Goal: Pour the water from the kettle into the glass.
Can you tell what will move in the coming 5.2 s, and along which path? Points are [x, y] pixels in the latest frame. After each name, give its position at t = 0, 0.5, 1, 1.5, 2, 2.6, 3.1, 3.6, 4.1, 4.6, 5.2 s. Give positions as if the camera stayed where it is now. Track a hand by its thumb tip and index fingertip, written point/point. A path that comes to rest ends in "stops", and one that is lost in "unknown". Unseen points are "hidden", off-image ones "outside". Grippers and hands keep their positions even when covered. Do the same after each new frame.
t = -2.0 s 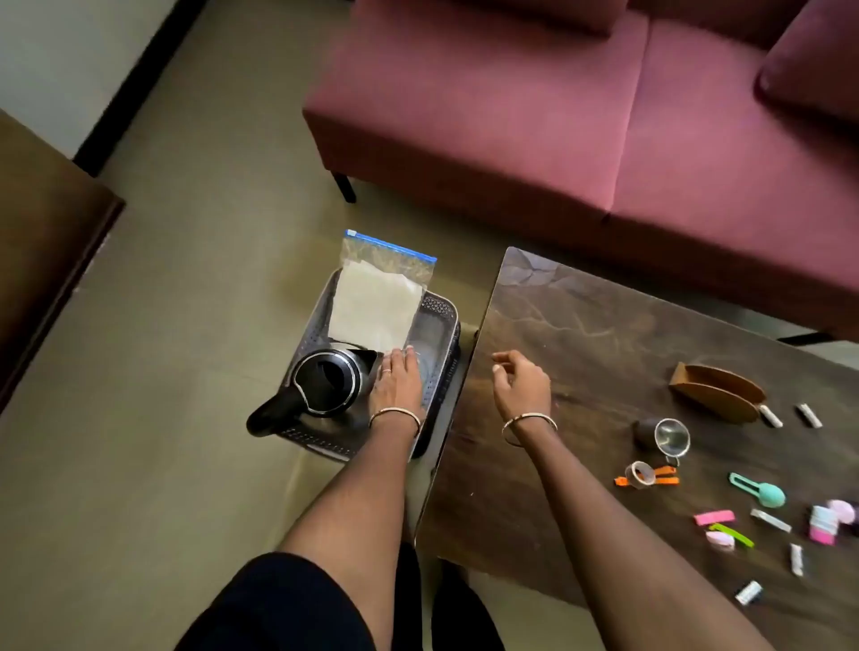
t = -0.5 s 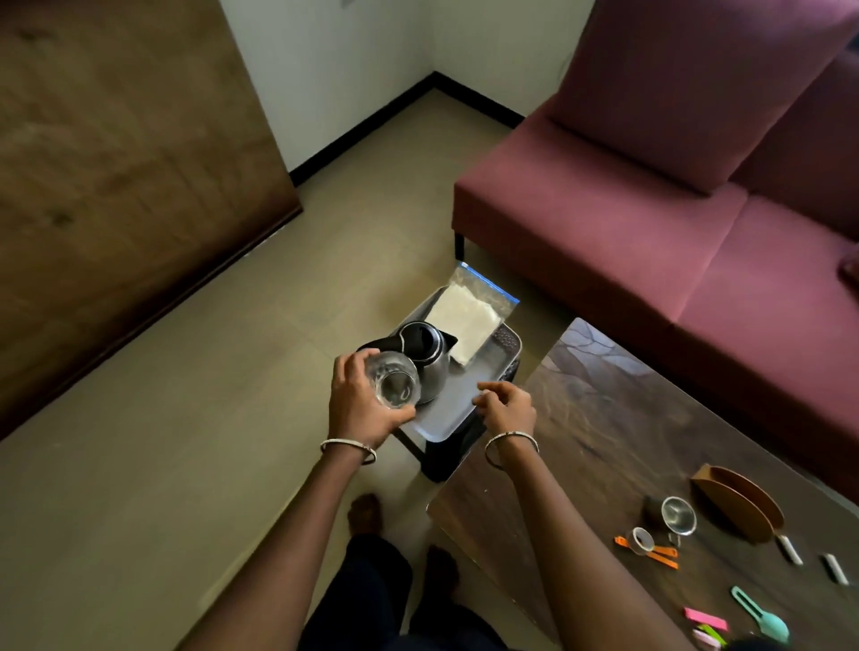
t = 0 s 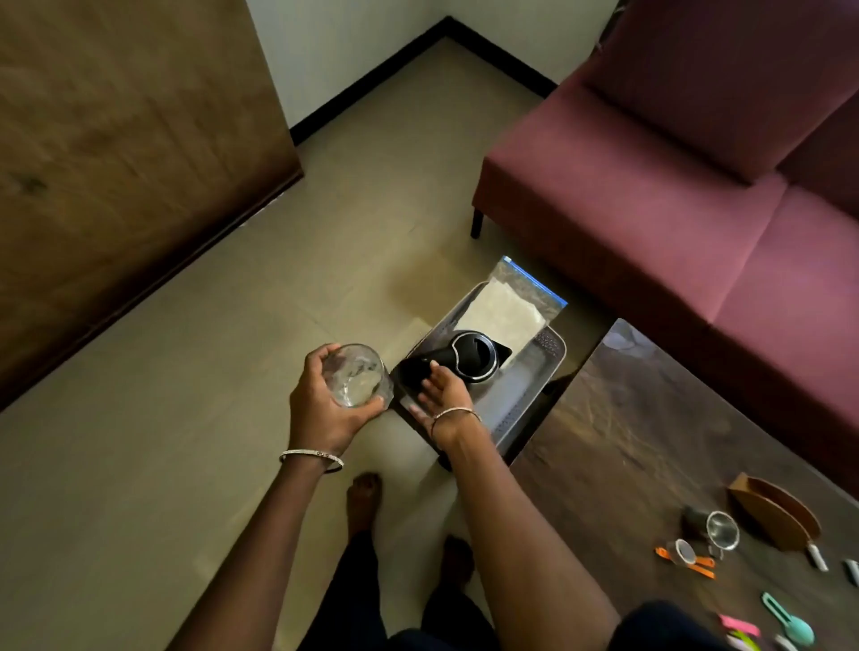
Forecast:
clear drinking glass: [357, 377] [350, 339] [406, 338] [504, 351] [674, 432] outside outside [847, 421] [796, 401] [786, 418] [803, 439]
steel kettle with black handle: [463, 361] [471, 365] [492, 375] [609, 385] outside outside outside outside outside outside outside
left hand: [385, 400]/[340, 349] [371, 368]/[347, 313] [418, 373]/[408, 309] [515, 398]/[512, 316] [698, 484]/[682, 373] outside outside outside [836, 478]/outside [819, 491]/outside [829, 510]/outside
right hand: [425, 365]/[418, 368] [421, 356]/[419, 376] [488, 387]/[484, 400] [648, 404]/[654, 425] outside unknown

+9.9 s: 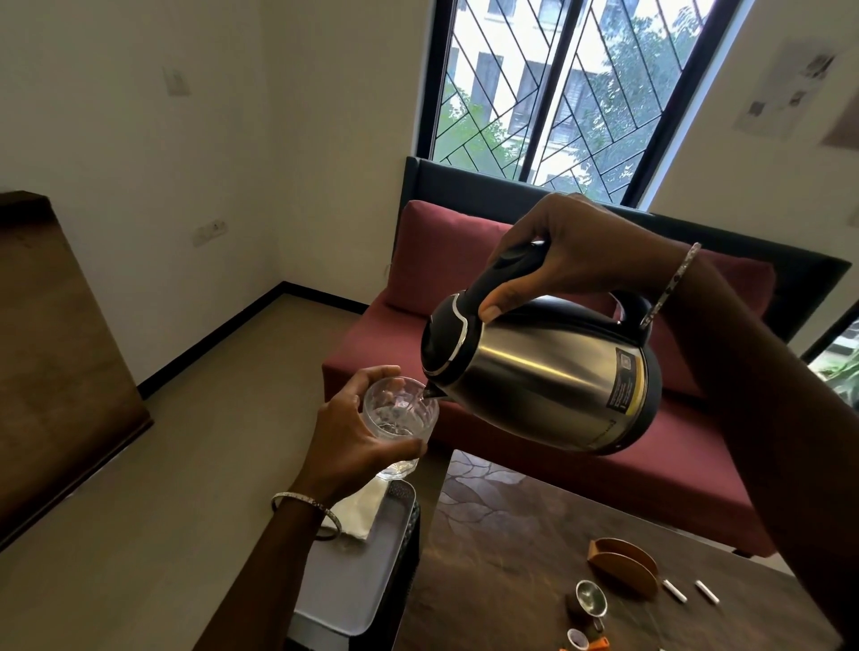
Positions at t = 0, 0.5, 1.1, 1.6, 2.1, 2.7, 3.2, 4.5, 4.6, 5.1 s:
clear drinking glass: [400, 420] [402, 421] [401, 424] [402, 426] [408, 424] [410, 429] [411, 437] [335, 519] [307, 524] [199, 489]
steel kettle with black handle: [542, 370] [542, 370] [543, 371] [545, 372] [550, 368] [551, 371] [556, 379] [457, 476] [431, 492] [355, 534]
left hand: [430, 448]/[402, 371] [431, 448]/[405, 372] [431, 453]/[402, 375] [431, 454]/[400, 376] [435, 454]/[406, 376] [439, 460]/[409, 378] [440, 467]/[410, 385] [371, 551]/[332, 470] [343, 553]/[304, 476] [224, 521]/[205, 458]
right hand: [483, 309]/[478, 286] [479, 312]/[477, 287] [479, 314]/[476, 289] [478, 321]/[476, 290] [485, 317]/[480, 288] [485, 320]/[481, 290] [491, 330]/[486, 298] [465, 423]/[475, 409] [435, 441]/[445, 427] [381, 467]/[371, 497]

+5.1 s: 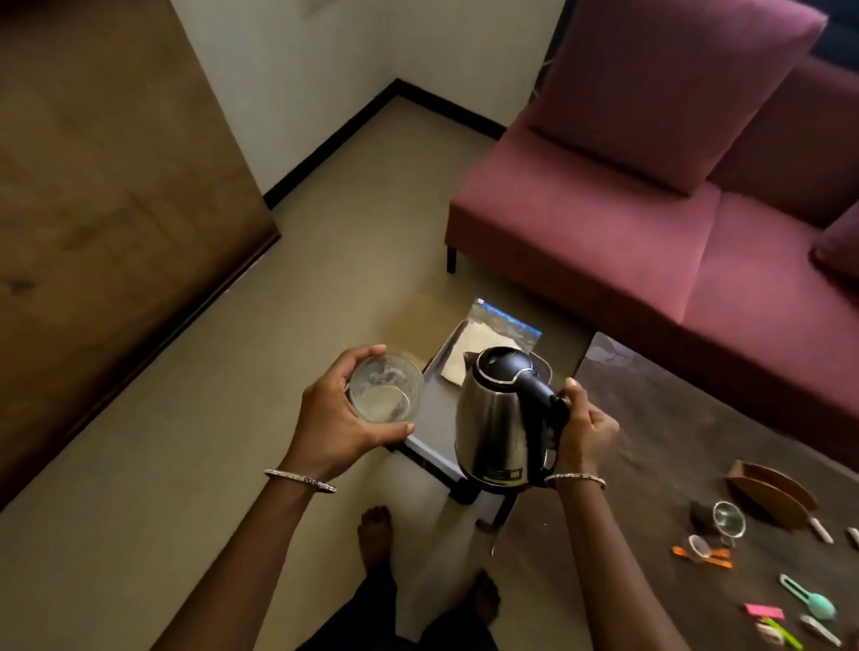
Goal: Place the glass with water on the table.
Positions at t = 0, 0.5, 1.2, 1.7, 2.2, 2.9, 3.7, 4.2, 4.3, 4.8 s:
clear drinking glass: [385, 389] [383, 347] [386, 338] [364, 351] [390, 373] [713, 625] outside outside outside outside
steel kettle with black handle: [506, 419] [477, 402] [467, 400] [455, 402] [444, 403] stops
left hand: [417, 433]/[387, 351] [401, 382]/[388, 323] [397, 377]/[390, 317] [378, 391]/[368, 327] [404, 418]/[395, 349] outside/[718, 567] outside outside outside outside
right hand: [568, 380]/[551, 410] [527, 378]/[516, 398] [497, 407]/[469, 411] unknown

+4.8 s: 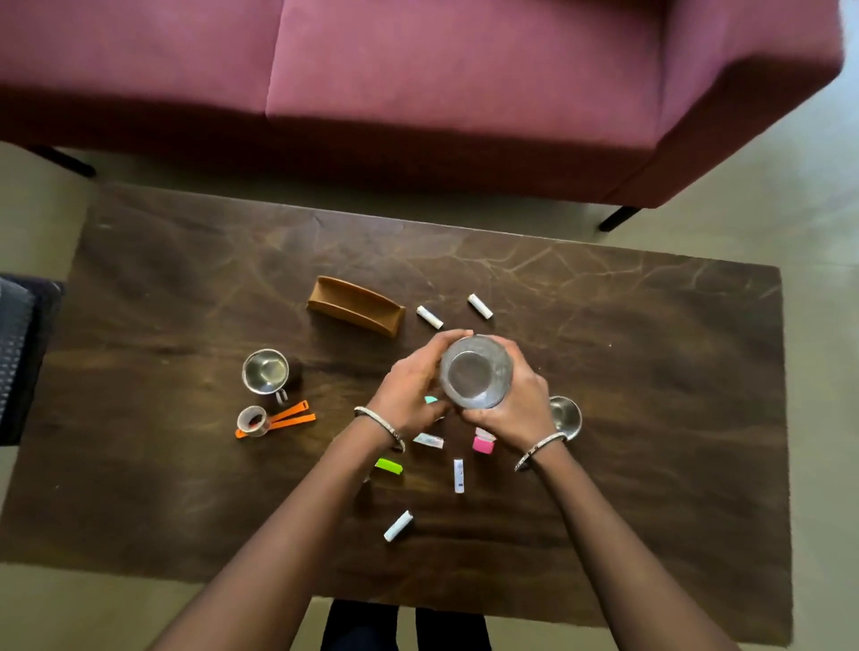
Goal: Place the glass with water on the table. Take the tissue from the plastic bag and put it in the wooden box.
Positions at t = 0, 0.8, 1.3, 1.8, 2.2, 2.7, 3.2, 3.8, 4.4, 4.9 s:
clear drinking glass: [475, 372] [467, 359] [462, 359] stops
left hand: [457, 405]/[468, 335] [453, 378]/[458, 325] [445, 380]/[453, 322] [425, 390]/[427, 344] [380, 422]/[383, 398] [193, 571]/[193, 561] outside outside outside outside
right hand: [458, 409]/[473, 345] [447, 383]/[466, 332] [442, 383]/[461, 331] [453, 389]/[467, 336] [510, 397]/[506, 376] [290, 539]/[277, 524] outside outside outside outside

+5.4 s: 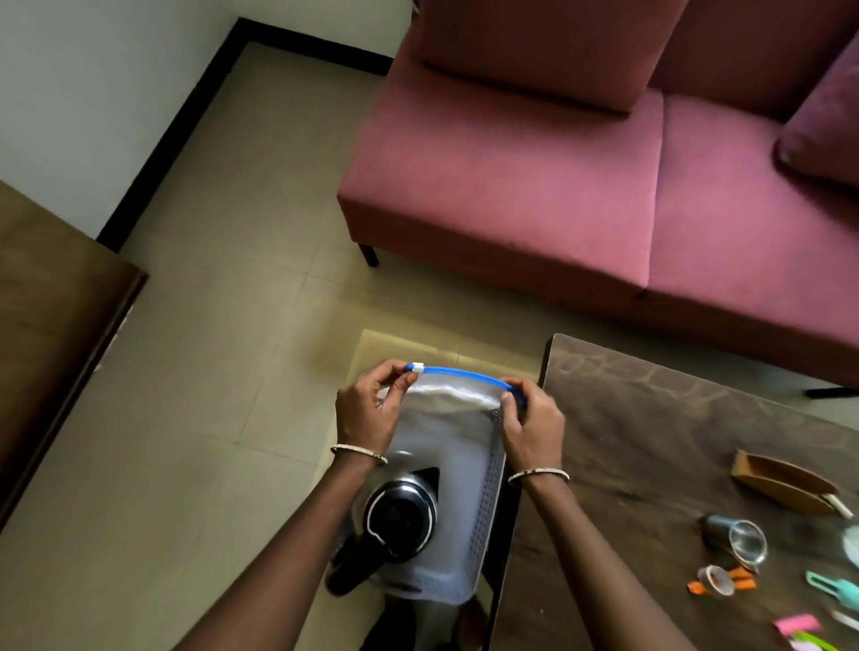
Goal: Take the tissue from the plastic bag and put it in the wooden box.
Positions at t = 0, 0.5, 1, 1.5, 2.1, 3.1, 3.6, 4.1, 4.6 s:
blue-zip plastic bag with tissues: [454, 391] [622, 566] outside outside outside outside outside outside outside
left hand: [413, 374]/[410, 370] [605, 570]/[598, 546] outside outside outside outside outside outside outside
right hand: [507, 399]/[501, 387] [727, 622]/[709, 573] outside outside outside outside outside outside outside

